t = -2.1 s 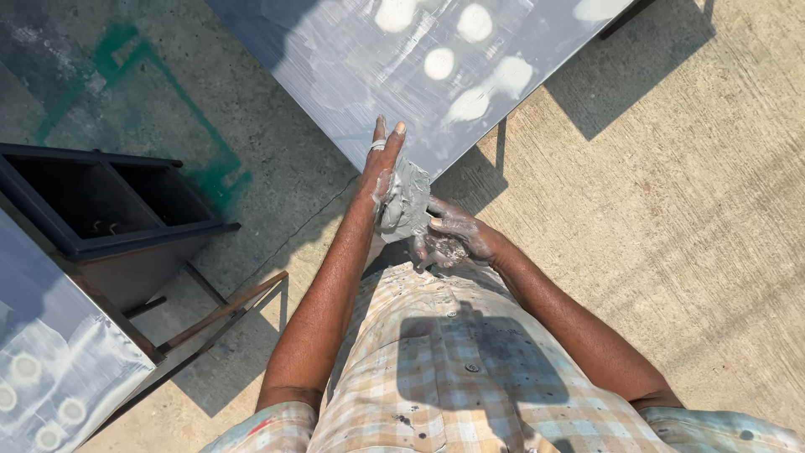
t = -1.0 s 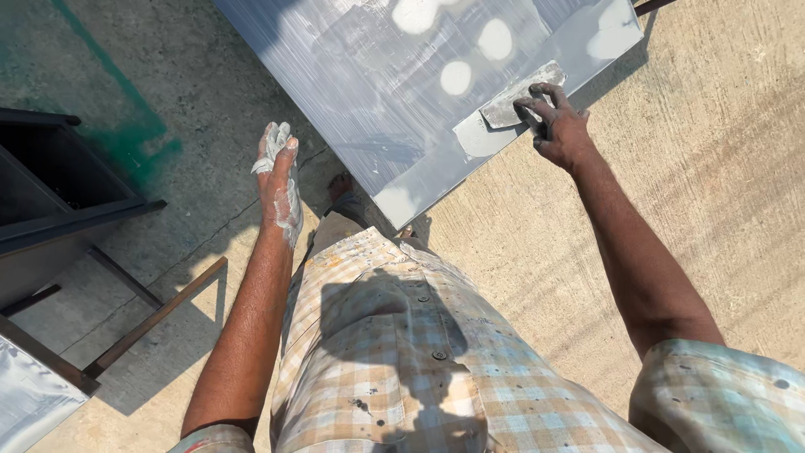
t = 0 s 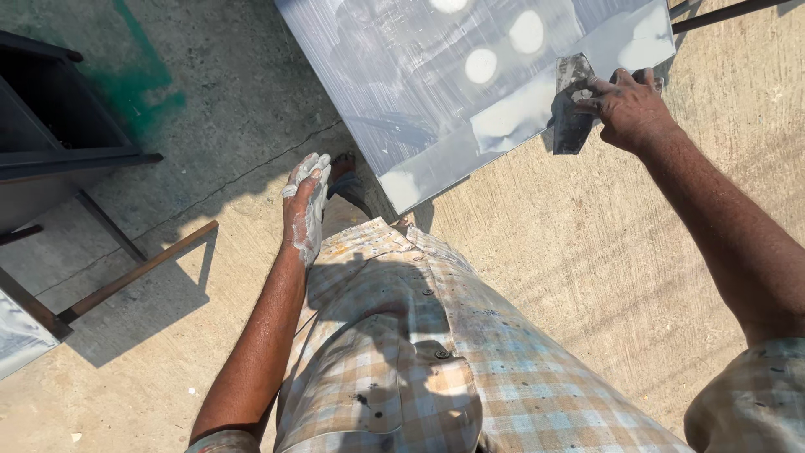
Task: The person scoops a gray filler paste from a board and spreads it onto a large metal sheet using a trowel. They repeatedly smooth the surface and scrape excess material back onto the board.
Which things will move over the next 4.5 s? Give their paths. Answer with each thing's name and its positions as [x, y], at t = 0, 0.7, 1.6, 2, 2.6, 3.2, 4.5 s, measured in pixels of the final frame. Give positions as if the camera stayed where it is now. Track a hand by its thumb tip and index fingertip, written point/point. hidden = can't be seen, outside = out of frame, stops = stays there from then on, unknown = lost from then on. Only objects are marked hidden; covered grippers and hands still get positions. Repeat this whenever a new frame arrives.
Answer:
wide metal putty trowel: [574, 104] [459, 190] [351, 150] outside outside hidden hidden
left hand: [319, 173]/[318, 155] [415, 106]/[456, 91] [101, 217]/[142, 163] outside outside unknown
right hand: [607, 135]/[575, 114] [475, 228]/[477, 181] [368, 199]/[355, 140] [136, 60]/outside outside unknown

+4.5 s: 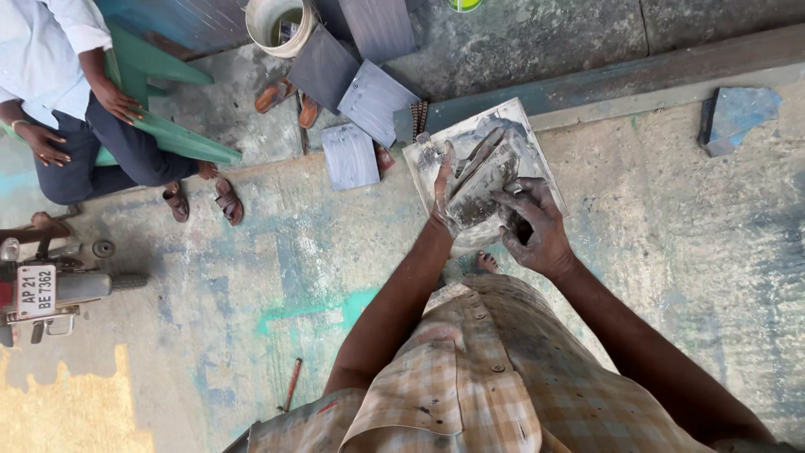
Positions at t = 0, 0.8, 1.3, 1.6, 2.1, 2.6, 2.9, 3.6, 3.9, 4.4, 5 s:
wide metal putty trowel: [485, 189] [491, 160] [471, 204] [457, 202] [460, 210] [423, 183] [454, 204] [476, 173] [517, 130] [491, 150] [465, 168]
left hand: [446, 151]/[492, 140] [434, 115]/[508, 98] [431, 151]/[488, 143] [425, 160]/[470, 153] [425, 164]/[471, 162] [375, 162]/[428, 133] [360, 150]/[408, 106] [379, 136]/[433, 122] [414, 142]/[443, 132] [445, 126]/[463, 127] [489, 118]/[470, 116]
right hand: [503, 234]/[498, 195] [506, 200]/[510, 133] [476, 182]/[470, 132] [482, 217]/[467, 178] [473, 216]/[488, 137] [450, 243]/[420, 193] [483, 228]/[459, 189] [511, 200]/[492, 185] [537, 169]/[517, 148] [517, 170]/[497, 165] [491, 195]/[482, 178]

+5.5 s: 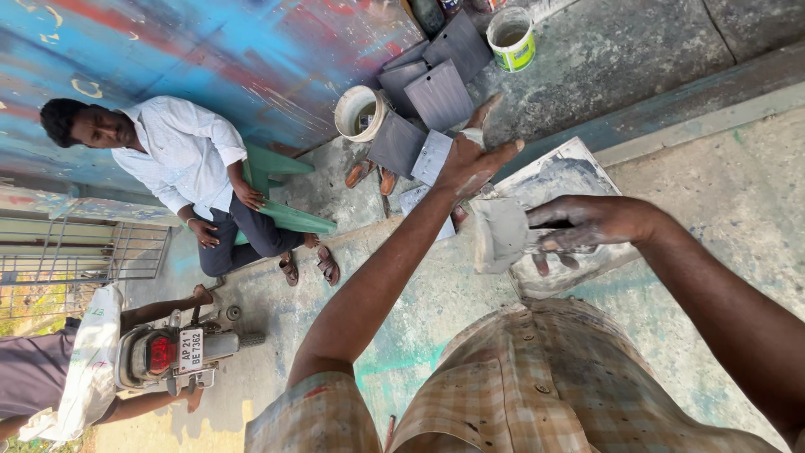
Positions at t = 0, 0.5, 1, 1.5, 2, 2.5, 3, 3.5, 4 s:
wide metal putty trowel: [503, 234] [506, 160] [474, 191] [544, 124] [510, 155] [510, 228] [466, 179] [487, 208] [606, 92]
left hand: [514, 141]/[501, 98] [439, 149]/[484, 139] [445, 152]/[528, 147] [485, 186]/[583, 214] [474, 194]/[561, 202] [461, 252]/[533, 253] [390, 172]/[425, 130] [378, 185]/[476, 133] [405, 205]/[491, 153]
right hand: [542, 225]/[518, 212] [558, 182]/[523, 149] [515, 215]/[495, 186] [523, 154]/[526, 137] [499, 204]/[486, 188] [539, 218]/[505, 195] [498, 194]/[490, 183] [530, 230]/[517, 214] [554, 131]/[559, 123]

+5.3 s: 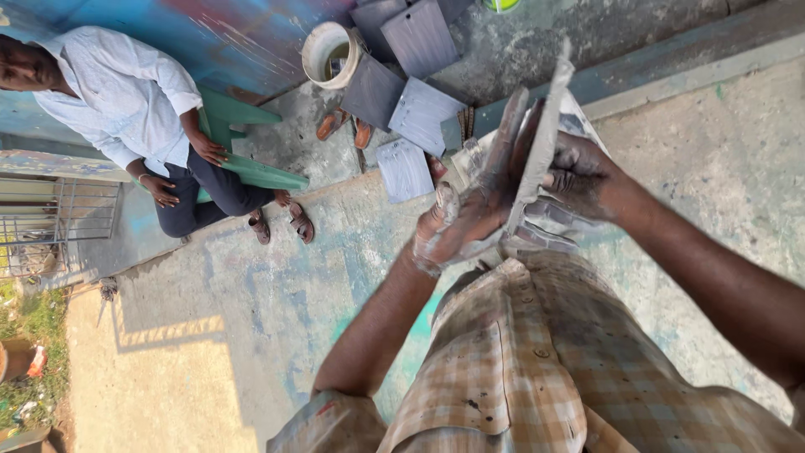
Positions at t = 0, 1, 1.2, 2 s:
wide metal putty trowel: [540, 151] [542, 110] [525, 214] [500, 173]
left hand: [435, 189]/[520, 87] [414, 102]/[441, 39] [378, 100]/[414, 31] [394, 173]/[444, 83]
right hand: [544, 178]/[524, 162] [550, 146]/[546, 127] [541, 210]/[536, 194] [544, 219]/[534, 208]

